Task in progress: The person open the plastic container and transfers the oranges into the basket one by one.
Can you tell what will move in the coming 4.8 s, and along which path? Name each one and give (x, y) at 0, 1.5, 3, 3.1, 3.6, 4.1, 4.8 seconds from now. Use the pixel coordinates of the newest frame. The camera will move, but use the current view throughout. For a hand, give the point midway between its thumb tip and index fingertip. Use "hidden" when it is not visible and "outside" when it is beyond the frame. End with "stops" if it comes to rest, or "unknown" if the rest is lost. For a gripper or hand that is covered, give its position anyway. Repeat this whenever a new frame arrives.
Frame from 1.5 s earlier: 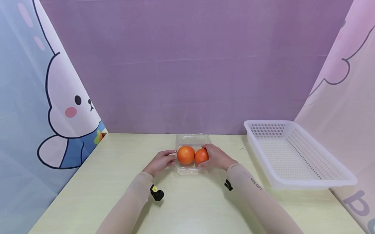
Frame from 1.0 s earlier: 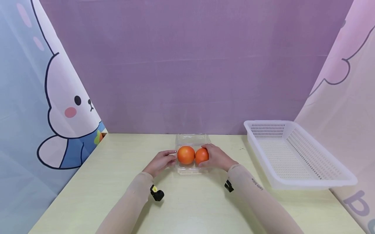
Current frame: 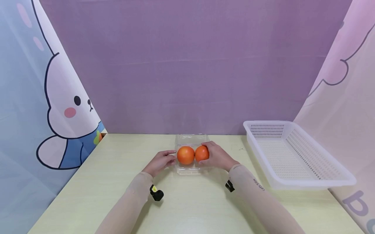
orange: (202, 153) (203, 149) (215, 138) (216, 137) (220, 134) (225, 132) (231, 129)
right hand: (199, 154) (201, 149) (212, 138) (213, 137) (218, 133) (222, 131) (228, 128)

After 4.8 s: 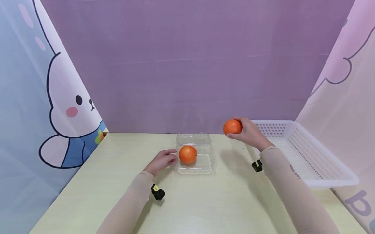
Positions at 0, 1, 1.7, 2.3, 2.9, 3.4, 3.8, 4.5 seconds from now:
orange: (233, 128) (242, 125) (251, 124) (260, 125) (268, 130) (274, 132) (280, 135) (286, 141)
right hand: (230, 127) (239, 124) (248, 123) (256, 124) (266, 127) (272, 129) (278, 133) (286, 139)

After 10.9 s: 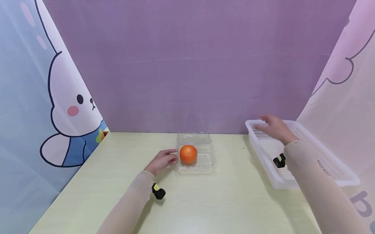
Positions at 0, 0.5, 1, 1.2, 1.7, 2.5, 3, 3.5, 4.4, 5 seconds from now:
right hand: (256, 121) (249, 121) (243, 122) (240, 123) (233, 126) (224, 132) (219, 135) (214, 137) (205, 142) (199, 145)

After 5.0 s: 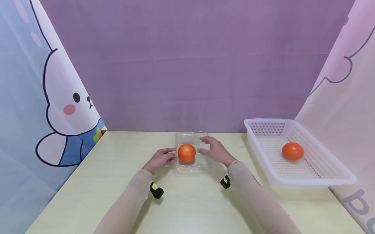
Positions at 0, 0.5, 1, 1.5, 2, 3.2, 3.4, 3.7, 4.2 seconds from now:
right hand: (198, 144) (193, 146) (188, 148) (185, 149) (183, 150) stops

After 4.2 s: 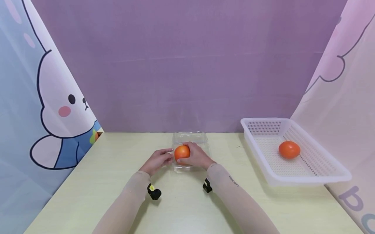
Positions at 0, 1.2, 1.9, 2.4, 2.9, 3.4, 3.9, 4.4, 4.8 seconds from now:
orange: (183, 153) (183, 150) (186, 148) (188, 146) (193, 144) (198, 142) (204, 140) (208, 137) (212, 135)
right hand: (179, 152) (180, 149) (182, 147) (185, 145) (189, 143) (194, 142) (199, 140) (204, 137) (208, 134)

